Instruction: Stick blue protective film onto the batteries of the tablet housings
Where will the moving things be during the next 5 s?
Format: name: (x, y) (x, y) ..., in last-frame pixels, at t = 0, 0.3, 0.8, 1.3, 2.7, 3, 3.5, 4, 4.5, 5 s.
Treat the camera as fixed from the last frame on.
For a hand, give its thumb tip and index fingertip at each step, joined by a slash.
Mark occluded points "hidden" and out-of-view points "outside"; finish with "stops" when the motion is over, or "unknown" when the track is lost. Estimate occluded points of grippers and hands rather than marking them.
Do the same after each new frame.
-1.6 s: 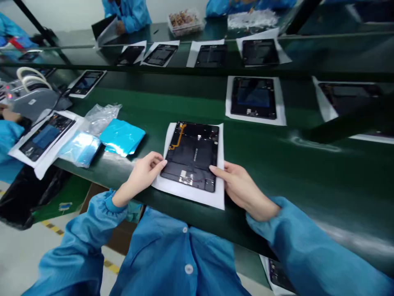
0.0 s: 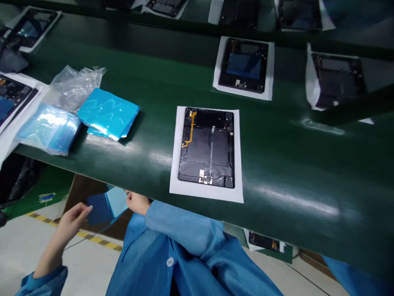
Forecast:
blue protective film: (100, 208) (78, 223) (86, 214) (162, 205) (214, 147) stops
left hand: (97, 207)/(89, 221) (77, 219)/(71, 234) (117, 246)/(117, 239) (140, 199)/(159, 194) (183, 150)/(186, 151) stops
right hand: (114, 198)/(117, 192) (95, 200)/(104, 194) (97, 229)/(103, 231) unknown

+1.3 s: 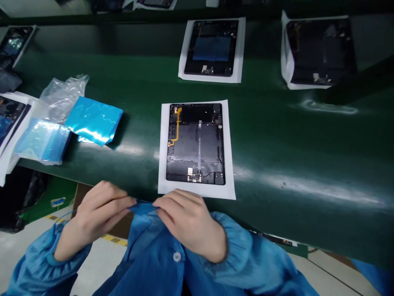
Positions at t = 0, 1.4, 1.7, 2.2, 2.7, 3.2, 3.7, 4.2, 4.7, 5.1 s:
blue protective film: (144, 207) (201, 143) (201, 143) (201, 144) (201, 144) (200, 144) (199, 143) (198, 142) (199, 143) (196, 145)
left hand: (124, 203)/(139, 198) (170, 150)/(173, 150) (170, 150)/(174, 150) (170, 149)/(174, 150) (170, 149)/(174, 150) (169, 149)/(173, 149) (169, 149)/(172, 149) (170, 148)/(172, 148) (187, 151)/(199, 143) (192, 148)/(214, 141)

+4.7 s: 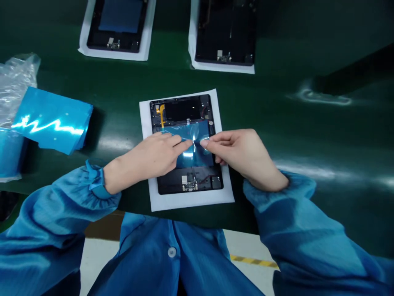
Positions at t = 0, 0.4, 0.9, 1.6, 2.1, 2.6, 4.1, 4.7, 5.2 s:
black tablet housing on white sheet: (186, 144) (186, 144) (186, 144) (186, 144) (186, 144) (184, 150) (230, 24) stops
black tablet housing on white sheet: (227, 29) (227, 29) (227, 29) (227, 29) (227, 29) (227, 29) (145, 97) (174, 143) (179, 136)
blue protective film: (188, 145) (185, 147) (185, 147) (185, 147) (185, 147) (184, 148) (229, 26) stops
blue protective film: hidden hidden hidden hidden hidden hidden hidden (47, 123) outside
left hand: (175, 154)/(188, 142) (181, 150)/(205, 140) (161, 174)/(159, 123) (162, 175)/(158, 122) (160, 173)/(158, 121) (176, 98)/(173, 97) (108, 114)/(106, 120) (89, 136)/(73, 134) outside/(5, 172)
right hand: (196, 144)/(205, 150) (230, 133)/(227, 132) (168, 157)/(162, 135) (179, 176)/(174, 154) (196, 167)/(195, 146) (216, 151)/(229, 121) (183, 111)/(174, 124) (198, 156)/(203, 151) (103, 221)/(100, 194)

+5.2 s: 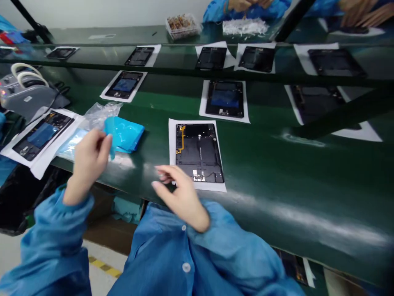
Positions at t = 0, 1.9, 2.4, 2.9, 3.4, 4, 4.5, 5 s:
blue protective film: (111, 136) (130, 218) (188, 181) (207, 152) (207, 155) stops
right hand: (155, 185)/(154, 171) (143, 214)/(142, 216) (204, 185)/(199, 187) (213, 149)/(222, 154) (216, 152)/(221, 156) stops

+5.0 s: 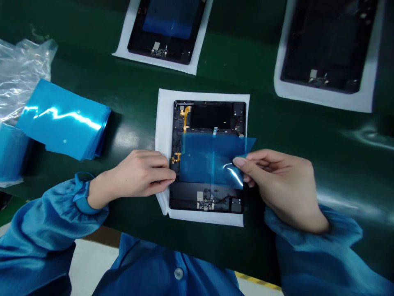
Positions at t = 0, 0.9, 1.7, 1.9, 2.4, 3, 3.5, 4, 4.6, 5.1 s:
left hand: (172, 177)/(170, 180) (172, 176)/(170, 180) (172, 176)/(169, 179) (172, 177)/(170, 180) (172, 177)/(170, 180) (171, 177)/(170, 180) (172, 176)/(170, 180) (170, 175)/(169, 180) (205, 158)/(224, 156) (174, 173)/(175, 116)
right hand: (230, 160)/(236, 163) (233, 159)/(241, 164) (236, 158)/(240, 163) (233, 159)/(240, 164) (234, 159)/(241, 165) (233, 159)/(238, 164) (229, 159)/(236, 162) (228, 158)/(234, 159) (259, 139)/(251, 141) (183, 157)/(178, 135)

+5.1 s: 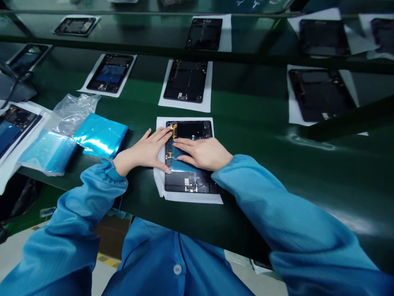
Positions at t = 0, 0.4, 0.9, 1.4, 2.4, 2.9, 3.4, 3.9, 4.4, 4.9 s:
black tablet housing on white sheet: (191, 157) (191, 157) (191, 157) (189, 157) (227, 82) (214, 84) stops
black tablet housing on white sheet: (186, 81) (186, 81) (186, 81) (186, 81) (157, 76) (151, 68) (182, 170) (197, 170) stops
blue protective film: (188, 158) (188, 158) (188, 158) (189, 154) (226, 84) (207, 86) stops
blue protective film: hidden hidden hidden hidden hidden hidden hidden (104, 134) (67, 221) (69, 242)
left hand: (171, 172)/(171, 133) (172, 171)/(172, 132) (169, 169)/(170, 131) (185, 118)/(183, 116) (142, 81)/(131, 81) (141, 70)/(134, 66) (137, 166)/(131, 165) (116, 139)/(112, 137) (73, 232)/(73, 237) (68, 245)/(66, 256)
right hand: (177, 159)/(174, 145) (184, 162)/(184, 147) (199, 162)/(200, 148) (210, 163)/(211, 151) (245, 76)/(240, 93) (200, 109)/(195, 109) (203, 166)/(190, 170) (220, 182)/(222, 165) (61, 253)/(69, 221) (99, 210)/(102, 197)

